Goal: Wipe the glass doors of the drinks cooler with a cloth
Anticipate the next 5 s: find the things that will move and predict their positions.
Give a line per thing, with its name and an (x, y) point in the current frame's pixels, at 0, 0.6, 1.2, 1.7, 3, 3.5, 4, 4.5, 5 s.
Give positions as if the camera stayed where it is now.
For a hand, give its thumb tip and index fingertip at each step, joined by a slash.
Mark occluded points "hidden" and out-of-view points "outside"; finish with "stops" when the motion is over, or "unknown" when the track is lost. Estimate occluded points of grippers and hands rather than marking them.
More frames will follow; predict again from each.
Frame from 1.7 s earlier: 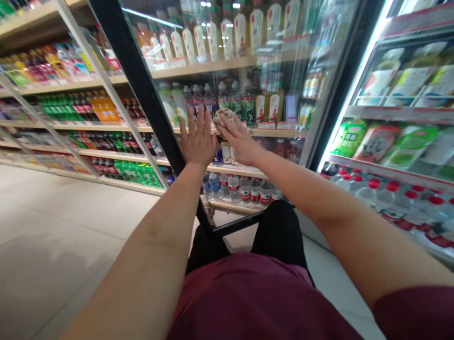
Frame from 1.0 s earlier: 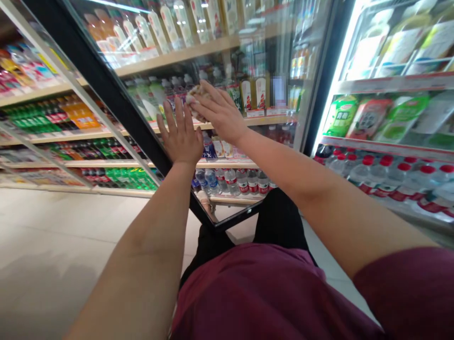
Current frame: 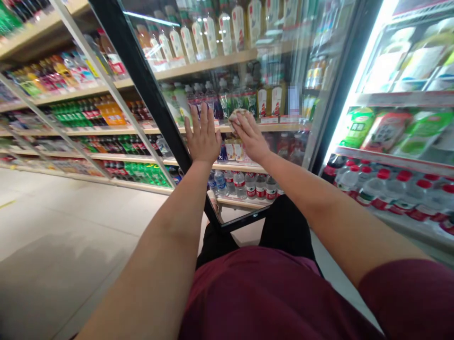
beige patterned cloth: (239, 119) (203, 112) (217, 123) (183, 91) (192, 85) (199, 81) (224, 109) (224, 116) (231, 110)
left hand: (220, 134)/(211, 109) (218, 134)/(215, 116) (229, 140)/(224, 111) (198, 106)/(202, 89) (202, 106)/(210, 82) (209, 105)/(218, 86) (220, 118)/(234, 106) (221, 123)/(236, 111) (230, 121)/(243, 113)
right hand: (244, 132)/(228, 121) (222, 131)/(199, 103) (256, 82)/(265, 58) (258, 89)/(261, 62) stops

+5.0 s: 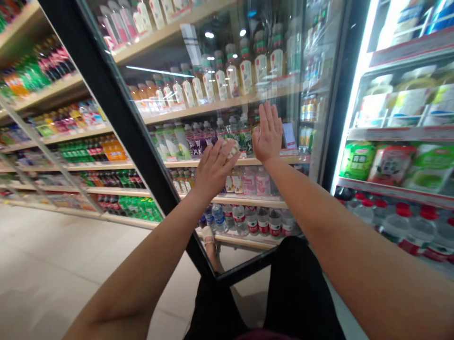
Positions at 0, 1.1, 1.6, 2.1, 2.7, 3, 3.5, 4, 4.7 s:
beige patterned cloth: (228, 151) (234, 167) (212, 157) (195, 156) (213, 167) (207, 156) (230, 166) (240, 165) (243, 159)
left hand: (227, 162)/(240, 153) (230, 176)/(244, 168) (212, 171)/(226, 159) (200, 174)/(212, 158) (211, 178)/(225, 163) (212, 173)/(226, 157) (226, 175)/(239, 165) (239, 174)/(251, 166) (242, 172)/(254, 162)

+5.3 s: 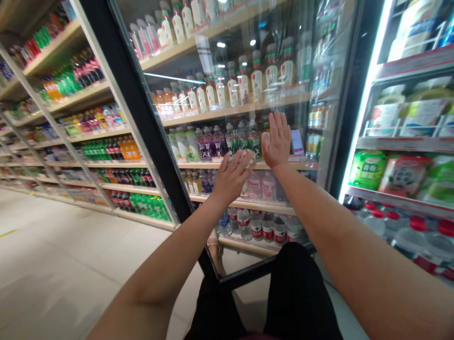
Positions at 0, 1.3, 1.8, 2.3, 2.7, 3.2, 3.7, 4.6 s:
beige patterned cloth: (245, 159) (230, 170) (215, 165) (219, 155) (226, 157) (231, 163) (224, 127) (245, 111)
left hand: (244, 173)/(256, 164) (227, 181)/(241, 174) (214, 181)/(229, 171) (218, 169)/(222, 150) (229, 180)/(233, 159) (211, 133)/(205, 104) (211, 135)/(203, 109) (211, 134)/(204, 108)
right hand: (266, 136)/(269, 116) (267, 137)/(269, 116) (267, 137)/(269, 116) (249, 161)/(244, 142) (225, 170)/(219, 154) (240, 172)/(222, 162) (238, 140)/(222, 125) (253, 128)/(241, 106)

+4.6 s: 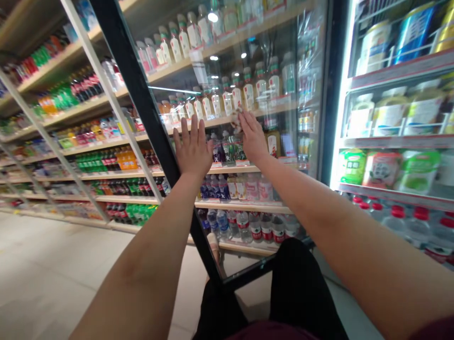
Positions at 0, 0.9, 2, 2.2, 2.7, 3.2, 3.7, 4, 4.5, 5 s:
beige patterned cloth: (240, 120) (263, 123) (292, 127) (298, 135) (300, 126) (279, 112) (258, 114) (252, 110) (240, 119) (232, 127)
left hand: (212, 141)/(204, 119) (213, 141)/(205, 118) (214, 141)/(205, 117) (213, 142)/(205, 117) (215, 141)/(203, 115) (223, 147)/(209, 114) (223, 150)/(212, 112) (216, 143)/(209, 115) stops
right hand: (247, 135)/(236, 116) (266, 137)/(262, 118) (291, 137)/(293, 123) (294, 141)/(298, 127) (296, 129)/(300, 117) (281, 125)/(280, 108) (261, 127)/(257, 109) (257, 124)/(251, 107) (248, 130)/(234, 112) (239, 134)/(222, 119)

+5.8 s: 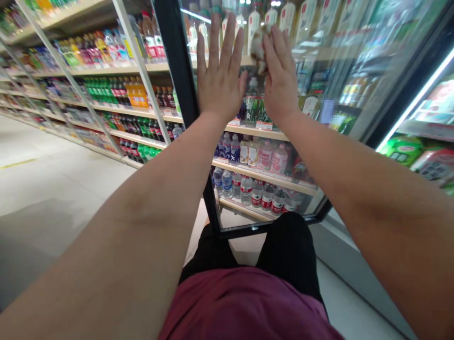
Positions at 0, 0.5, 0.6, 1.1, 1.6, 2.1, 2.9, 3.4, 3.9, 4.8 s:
beige patterned cloth: (263, 47) (260, 26) (261, 17) (257, 35) (271, 50) (282, 47) (307, 66) (326, 55) (339, 66) (342, 74)
left hand: (249, 78)/(254, 24) (256, 92)/(257, 19) (257, 93)/(255, 18) (255, 97)/(258, 17) (259, 75)/(247, 23) (255, 74)/(240, 26) (259, 74)/(242, 25) (264, 77)/(243, 26) (260, 75)/(244, 24) (254, 70)/(245, 26)
right hand: (271, 61)/(260, 31) (267, 51)/(256, 18) (266, 46)/(257, 13) (264, 60)/(246, 26) (279, 66)/(265, 35) (285, 64)/(272, 34) (309, 75)/(308, 45) (323, 76)/(328, 44) (334, 90)/(344, 57) (337, 88)/(351, 62)

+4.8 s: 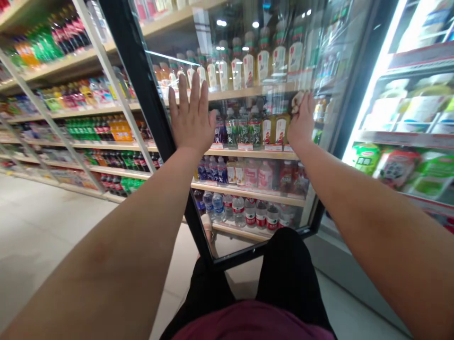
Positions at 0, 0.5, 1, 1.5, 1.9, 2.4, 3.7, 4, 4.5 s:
beige patterned cloth: (299, 103) (279, 106) (263, 98) (245, 90) (227, 91) (224, 96) (226, 89) (229, 90) (235, 95)
right hand: (298, 114)/(304, 94) (281, 118)/(277, 94) (265, 108)/(258, 87) (249, 107)/(237, 85) (237, 107)/(221, 89) (236, 110)/(220, 91) (234, 98)/(218, 80) (235, 100)/(221, 80) (240, 106)/(228, 84)

